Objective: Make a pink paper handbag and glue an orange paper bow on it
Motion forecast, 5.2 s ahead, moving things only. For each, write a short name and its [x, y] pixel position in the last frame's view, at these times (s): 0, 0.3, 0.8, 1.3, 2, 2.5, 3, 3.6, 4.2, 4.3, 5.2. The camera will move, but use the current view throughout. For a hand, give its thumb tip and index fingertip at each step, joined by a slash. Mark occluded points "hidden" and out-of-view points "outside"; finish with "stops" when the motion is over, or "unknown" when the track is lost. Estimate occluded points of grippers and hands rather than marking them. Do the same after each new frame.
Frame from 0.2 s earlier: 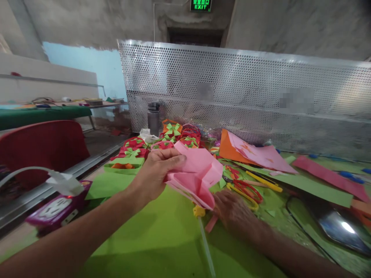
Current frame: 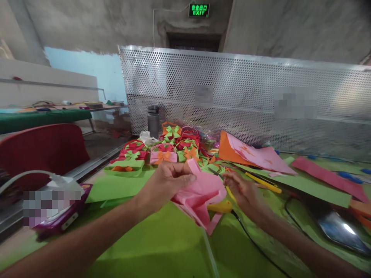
pink paper handbag: [199, 193] [199, 193] [195, 193] [194, 177] [195, 172] [194, 170] [194, 165] [197, 169] [197, 173] [197, 174] [203, 189]
left hand: [198, 177]/[195, 184] [197, 184]/[200, 193] [199, 188]/[201, 194] [191, 167]/[190, 168] [183, 159]/[183, 157] [185, 158]/[183, 156] [184, 158]/[176, 160] [196, 173]/[194, 168] [193, 170]/[194, 167] [193, 170]/[195, 169] [199, 176]/[202, 179]
right hand: [227, 182]/[220, 179] [222, 181]/[220, 172] [210, 187]/[209, 194] [217, 175]/[216, 165] [220, 164]/[216, 174] [226, 161]/[220, 165] [205, 185]/[212, 180] [213, 174]/[218, 180] [211, 174]/[213, 171] [212, 174]/[216, 174] [207, 177]/[210, 170]

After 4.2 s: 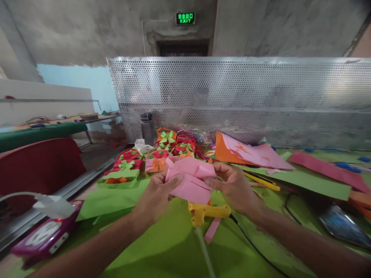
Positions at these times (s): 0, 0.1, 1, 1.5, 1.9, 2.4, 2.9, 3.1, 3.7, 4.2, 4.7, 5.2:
pink paper handbag: [190, 180] [190, 181] [196, 197] [197, 204] [196, 205] [194, 206] [189, 187] [189, 187] [200, 196] [200, 199] [196, 200] [194, 198]
left hand: [185, 177]/[187, 174] [185, 177]/[187, 175] [191, 183]/[194, 186] [195, 184]/[197, 186] [197, 186]/[197, 187] [196, 183]/[195, 186] [179, 167]/[179, 164] [180, 169]/[178, 168] [195, 184]/[195, 180] [195, 184]/[197, 182] [194, 185]/[192, 182] [192, 183]/[192, 183]
right hand: [204, 180]/[206, 176] [205, 179]/[209, 179] [200, 183]/[203, 175] [204, 183]/[202, 187] [204, 195]/[198, 185] [201, 197]/[192, 186] [208, 183]/[205, 170] [202, 190]/[202, 170] [206, 181]/[202, 185] [208, 181]/[205, 190] [212, 191]/[199, 180] [209, 192]/[200, 178]

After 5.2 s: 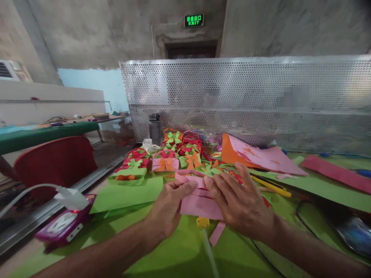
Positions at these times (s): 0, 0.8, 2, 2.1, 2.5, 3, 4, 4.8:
pink paper handbag: [201, 198] [204, 198] [205, 205] [206, 204] [206, 191] [205, 193] [201, 197] [200, 209]
left hand: [199, 184]/[199, 183] [205, 191]/[210, 194] [202, 187]/[203, 186] [202, 185]/[202, 189] [198, 186]/[201, 182] [196, 191]/[200, 198] [192, 186]/[200, 195] [195, 192]/[198, 204]
right hand: [216, 193]/[206, 179] [207, 190]/[212, 196] [211, 188]/[218, 203] [212, 186]/[218, 201] [215, 185]/[219, 197] [210, 195]/[211, 205] [211, 192]/[216, 204] [208, 197]/[211, 208]

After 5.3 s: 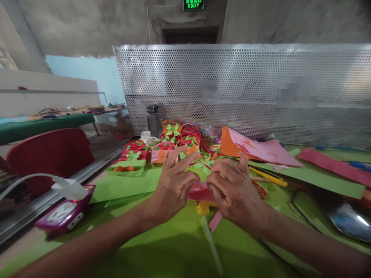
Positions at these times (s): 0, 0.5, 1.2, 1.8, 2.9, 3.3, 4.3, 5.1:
pink paper handbag: [201, 192] [204, 195] [201, 180] [204, 188] [206, 196] [206, 198] [206, 198] [203, 193]
left hand: [193, 177]/[199, 186] [202, 192]/[211, 183] [194, 170]/[196, 172] [200, 180]/[201, 178] [201, 185]/[201, 189] [201, 186]/[200, 194] [201, 186]/[198, 194] [198, 182]/[195, 187]
right hand: [212, 181]/[212, 189] [208, 186]/[209, 192] [213, 180]/[210, 171] [215, 174]/[214, 178] [214, 177]/[214, 183] [214, 179]/[212, 184] [207, 183]/[210, 187] [213, 179]/[214, 187]

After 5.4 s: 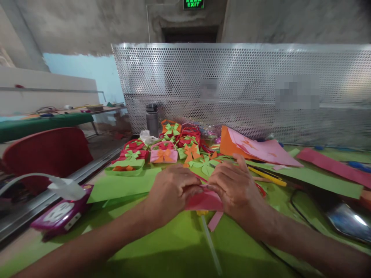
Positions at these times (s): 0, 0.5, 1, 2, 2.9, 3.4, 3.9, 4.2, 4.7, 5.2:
pink paper handbag: [204, 198] [204, 198] [203, 201] [200, 198] [197, 201] [198, 201] [205, 200] [206, 200] [204, 186] [203, 181]
left hand: [204, 187]/[203, 189] [204, 185]/[202, 193] [202, 186]/[200, 195] [199, 183]/[199, 192] [196, 186]/[195, 196] [197, 184]/[196, 193] [199, 186]/[199, 197] [200, 187]/[201, 198] [192, 175]/[196, 181] [187, 165]/[192, 172]
right hand: [213, 181]/[212, 191] [212, 184]/[211, 194] [209, 185]/[209, 196] [213, 185]/[209, 196] [213, 189]/[210, 200] [211, 183]/[209, 191] [214, 189]/[210, 194] [218, 189]/[211, 197] [225, 176]/[218, 183] [226, 166]/[227, 176]

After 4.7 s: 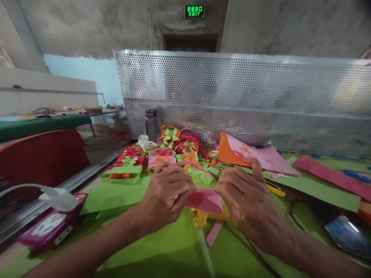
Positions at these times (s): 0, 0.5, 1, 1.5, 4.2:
pink paper handbag: [203, 199] [202, 193] [200, 187] [198, 194] [202, 192]
left hand: [191, 187]/[195, 193] [186, 177]/[191, 184] [185, 172]/[186, 160] [191, 180]/[190, 184] unknown
right hand: [225, 189]/[218, 196] [225, 178]/[227, 188] [223, 176]/[226, 184] [221, 181]/[223, 191] [198, 219]/[188, 221]

